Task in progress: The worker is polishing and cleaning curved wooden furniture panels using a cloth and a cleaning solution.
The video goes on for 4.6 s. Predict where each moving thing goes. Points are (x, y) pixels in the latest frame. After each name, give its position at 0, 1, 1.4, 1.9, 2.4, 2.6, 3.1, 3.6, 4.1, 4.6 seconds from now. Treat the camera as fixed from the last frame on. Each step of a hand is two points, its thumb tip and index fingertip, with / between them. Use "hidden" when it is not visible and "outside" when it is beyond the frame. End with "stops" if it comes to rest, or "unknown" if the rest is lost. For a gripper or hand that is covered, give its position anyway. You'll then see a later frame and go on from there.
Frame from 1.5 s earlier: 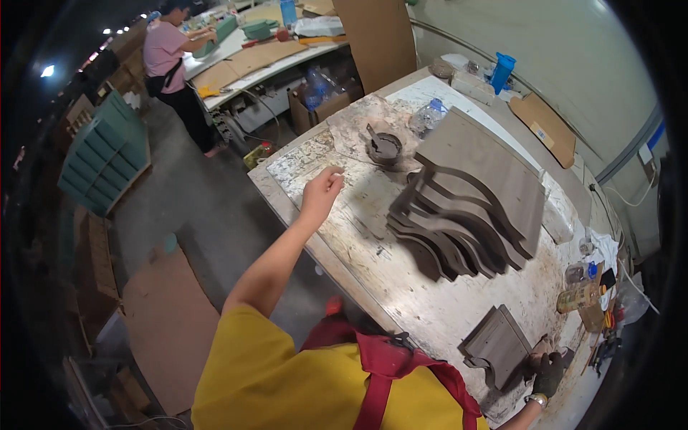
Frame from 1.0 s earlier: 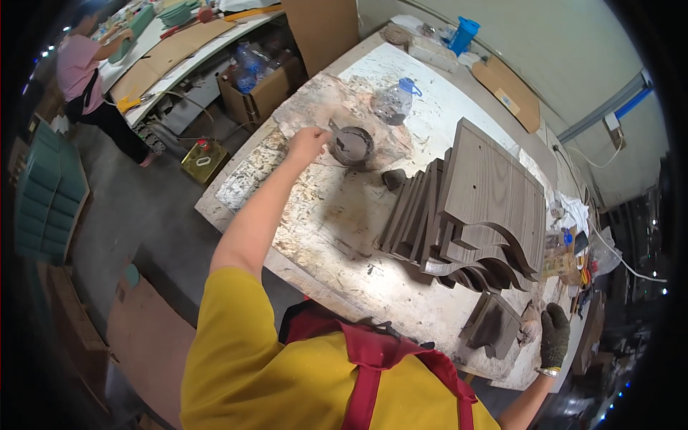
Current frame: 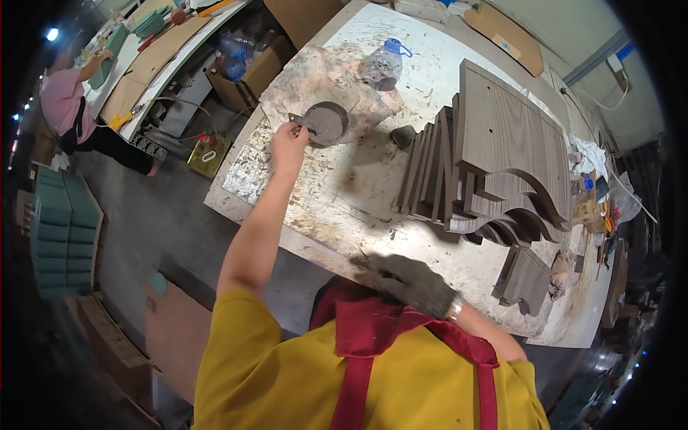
narrow metal putty blade: (301, 123) hidden hidden hidden hidden hidden (301, 107) stops
small gray putty scraper: (403, 137) (403, 137) (403, 137) (404, 105) (311, 99) (312, 111) (324, 162) (325, 161) (321, 159) (318, 169)
left hand: (305, 128)/(301, 129) (336, 99)/(335, 98) (376, 110)/(375, 107) (405, 110)/(409, 101) (308, 100)/(332, 76) (313, 131)/(321, 78) (323, 178)/(343, 131) (321, 176)/(318, 112) (305, 159)/(315, 156) (293, 163)/(293, 161)
right hand: (379, 281)/(370, 264) (349, 160)/(369, 134) (346, 153)/(367, 129) (342, 191)/(348, 177) (352, 177)/(357, 160) (362, 168)/(367, 155) (352, 155)/(330, 158) (345, 171)/(330, 161) (328, 188)/(343, 151) (326, 196)/(335, 164)

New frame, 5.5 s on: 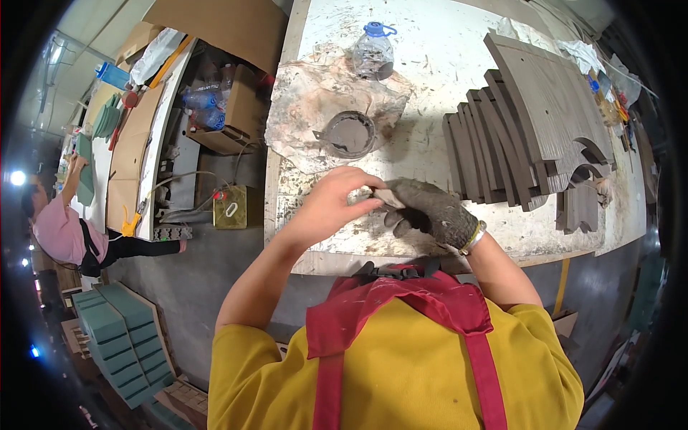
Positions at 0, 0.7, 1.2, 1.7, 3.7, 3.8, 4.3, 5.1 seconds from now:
narrow metal putty blade: (323, 138) (331, 132) (327, 119) (322, 122) (329, 119) (322, 118) (335, 141) hidden
small gray putty scraper: (388, 198) (391, 138) (359, 128) (368, 123) (358, 132) (370, 134) (383, 148) (584, 276)
left hand: (373, 202)/(375, 185) (328, 126)/(324, 134) (313, 106)/(311, 119) (311, 109)/(309, 122) (314, 106)/(315, 118) (312, 106)/(313, 119) (330, 119)/(321, 121) (503, 264)/(503, 263)
right hand: (403, 186)/(382, 189) (390, 151)/(396, 127) (378, 138)/(372, 112) (377, 128)/(374, 112) (377, 136)/(371, 112) (380, 138)/(376, 121) (403, 141)/(374, 147) (585, 289)/(576, 266)

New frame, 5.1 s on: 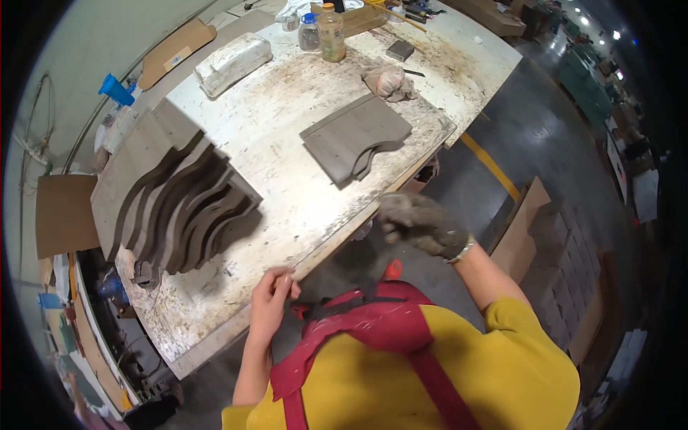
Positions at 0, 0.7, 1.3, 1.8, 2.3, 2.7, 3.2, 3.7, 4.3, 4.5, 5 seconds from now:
small gray putty scraper: (393, 204) (432, 124) (394, 63) (382, 102) (384, 107) (392, 114) (402, 120) (395, 114) (419, 138) (407, 133) (409, 131)
left hand: (286, 278)/(292, 275) (342, 134)/(339, 129) (356, 117)/(344, 116) (360, 119)/(351, 118) (362, 116)/(351, 117) stops
right hand: (405, 217)/(378, 203) (440, 126)/(422, 119) (397, 66)/(385, 67) (388, 104)/(378, 96) (394, 112)/(382, 98) (402, 117)/(389, 106) (405, 120)/(394, 109) (410, 122)/(400, 108) (424, 139)/(409, 126) stops

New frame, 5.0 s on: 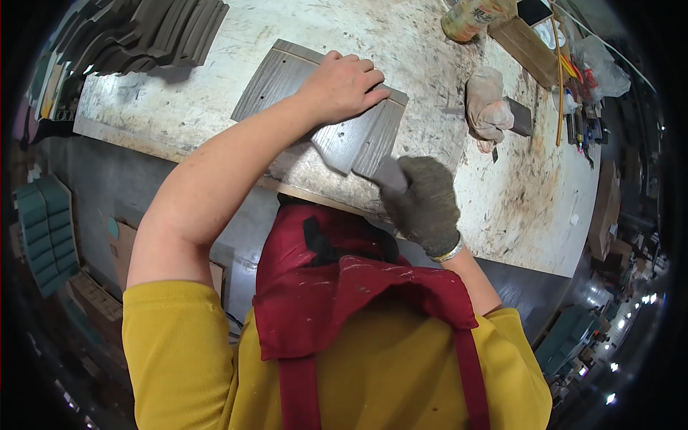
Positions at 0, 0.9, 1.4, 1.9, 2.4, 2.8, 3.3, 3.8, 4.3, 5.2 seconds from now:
small gray putty scraper: (389, 174) (407, 112) (407, 195) (434, 191) (448, 181) (210, 161) (153, 149) (140, 31) hidden hidden
pinkish wiping cloth: (488, 107) (488, 107) (488, 107) (488, 107) (488, 107) (488, 107) (488, 107) (488, 107) (488, 107) (472, 92)
left hand: (383, 94)/(372, 84) (377, 90)/(371, 84) (375, 89)/(371, 84) (371, 87)/(367, 81) (378, 144)/(383, 127) (215, 193)/(220, 161) (151, 162)/(151, 150) (139, 38)/(148, 43) (125, 79)/(124, 87) (380, 93)/(370, 86)
right hand: (392, 193)/(402, 169) (408, 129)/(418, 110) (407, 206)/(410, 187) (438, 203)/(433, 182) (454, 197)/(441, 167) (194, 185)/(203, 153) (156, 169)/(169, 138) (183, 135)/(194, 119) (340, 123)/(358, 116) (466, 94)/(464, 89)

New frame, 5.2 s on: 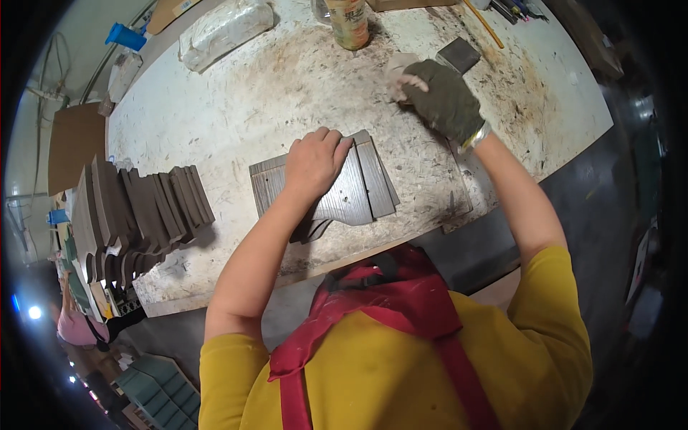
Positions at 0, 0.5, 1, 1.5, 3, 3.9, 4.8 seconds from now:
pinkish wiping cloth: (404, 80) (402, 129) (386, 98) (378, 95) (426, 148) (419, 135) (413, 136)
curved gray wooden panel: (312, 187) (317, 193) (288, 214) (295, 206) hidden (295, 202) (296, 203)
curved gray wooden panel: (375, 177) (364, 178) (353, 178) (358, 175) stops
left hand: (346, 144)/(336, 142) (353, 138)/(340, 141) (352, 200)/(340, 146) (363, 194)/(340, 130) unknown
right hand: (401, 88)/(398, 83) (372, 172)/(374, 163) (364, 136)/(359, 124) (361, 133)/(356, 120) (427, 189)/(426, 179) (363, 144)/(361, 134) (369, 139)/(366, 126)

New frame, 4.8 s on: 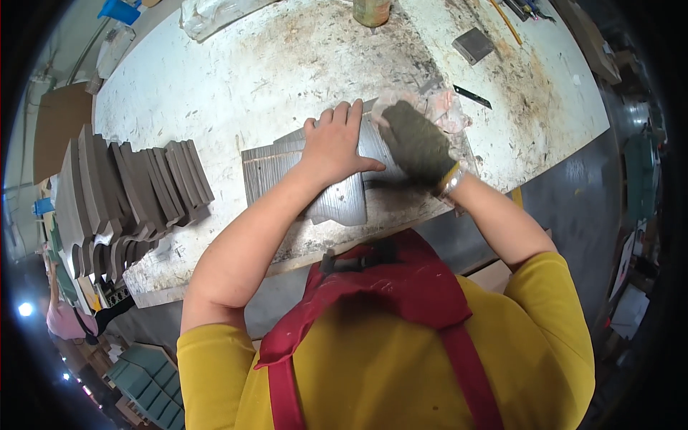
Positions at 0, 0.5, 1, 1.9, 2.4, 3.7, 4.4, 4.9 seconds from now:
pinkish wiping cloth: (432, 118) (438, 153) (447, 135) (439, 161) (444, 131) (442, 176) (440, 169) (432, 172)
curved gray wooden panel: (304, 182) (302, 179) (304, 177) (305, 176) (304, 178) (291, 195) (300, 192) (300, 192)
left hand: (377, 169)/(355, 102) (375, 170)/(353, 102) (378, 170)/(355, 100) (378, 169)/(354, 100) (378, 168)/(355, 100) (377, 162)/(361, 108) (401, 129)/(388, 114) (380, 161)/(359, 107)
right hand: (386, 118)/(383, 104) (396, 96)/(397, 91) (388, 116)/(389, 110) (397, 109)/(400, 100) (388, 115)/(389, 108) (397, 140)/(417, 111) (426, 126)/(423, 117) (412, 136)/(417, 128)

